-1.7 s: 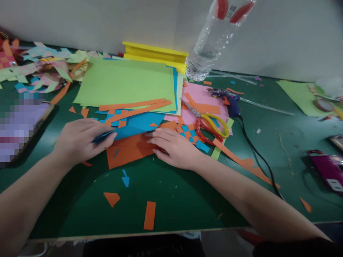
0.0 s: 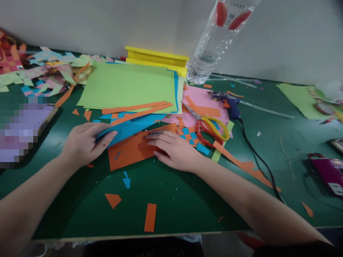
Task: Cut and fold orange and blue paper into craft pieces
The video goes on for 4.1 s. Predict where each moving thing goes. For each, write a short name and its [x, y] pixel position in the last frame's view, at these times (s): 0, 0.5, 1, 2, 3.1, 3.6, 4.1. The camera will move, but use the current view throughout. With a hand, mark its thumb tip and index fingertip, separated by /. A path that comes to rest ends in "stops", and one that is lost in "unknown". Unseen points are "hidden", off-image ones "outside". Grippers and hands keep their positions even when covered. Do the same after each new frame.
blue paper sheet: [130, 128] [117, 132] [87, 110] [126, 128] [154, 120] [157, 107] [161, 89]
left hand: [114, 131]/[113, 131] [99, 127]/[95, 136] [45, 95]/[59, 99] [110, 133]/[113, 130] [131, 143]/[131, 145] [126, 112]/[126, 134] [140, 116]/[149, 119]
right hand: [156, 152]/[147, 147] [155, 153]/[147, 146] [155, 153]/[148, 146] [148, 165]/[151, 123] [160, 136]/[159, 123] [160, 124]/[161, 114] [154, 110]/[157, 107]

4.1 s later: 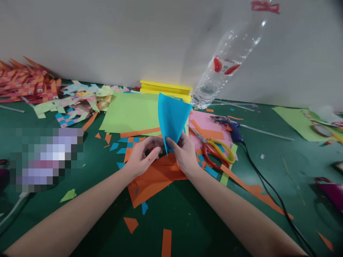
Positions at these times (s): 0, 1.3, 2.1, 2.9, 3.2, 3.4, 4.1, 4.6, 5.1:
blue paper sheet: [173, 119] [167, 125] [165, 122] [166, 121] [165, 121] [165, 121] [165, 121] [155, 119] [147, 117]
left hand: [159, 146]/[163, 146] [158, 145]/[156, 160] [159, 142]/[157, 156] [160, 142]/[158, 158] [160, 141]/[158, 156] [159, 141]/[158, 156] [161, 142]/[159, 158] [153, 134]/[151, 152] [158, 140]/[153, 157]
right hand: [167, 138]/[168, 133] [161, 143]/[163, 139] [159, 146]/[160, 152] [159, 147]/[161, 156] [158, 148]/[160, 157] [157, 148]/[161, 157] [157, 148]/[161, 155] [162, 140]/[161, 154] [161, 141]/[161, 155]

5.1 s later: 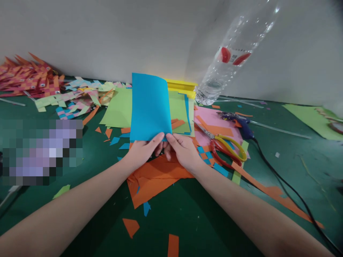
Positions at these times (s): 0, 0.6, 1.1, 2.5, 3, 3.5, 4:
blue paper sheet: [151, 108] [157, 116] [162, 111] [159, 118] [160, 118] [159, 121] [160, 124]
left hand: [162, 133]/[157, 152] [168, 143]/[160, 162] [169, 141]/[163, 162] [170, 148]/[168, 166] [170, 150]/[168, 166] [171, 153]/[169, 167] [173, 157]/[170, 170]
right hand: [166, 134]/[165, 150] [167, 135]/[170, 150] [166, 134]/[169, 147] [166, 135]/[168, 151] [169, 132]/[173, 146] [170, 131]/[174, 146] [173, 128]/[177, 146]

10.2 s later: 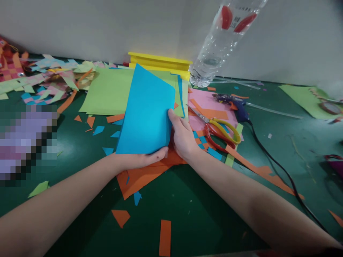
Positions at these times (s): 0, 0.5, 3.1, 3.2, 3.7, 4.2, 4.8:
blue paper sheet: [147, 114] [148, 114] [146, 114] [148, 108] [156, 110] [157, 111] [180, 94]
right hand: [170, 109]/[158, 112] [172, 108]/[160, 109] [169, 108]/[163, 113] [169, 107]/[166, 117] [169, 108]/[169, 125] [168, 110]/[169, 127] [165, 115]/[159, 123]

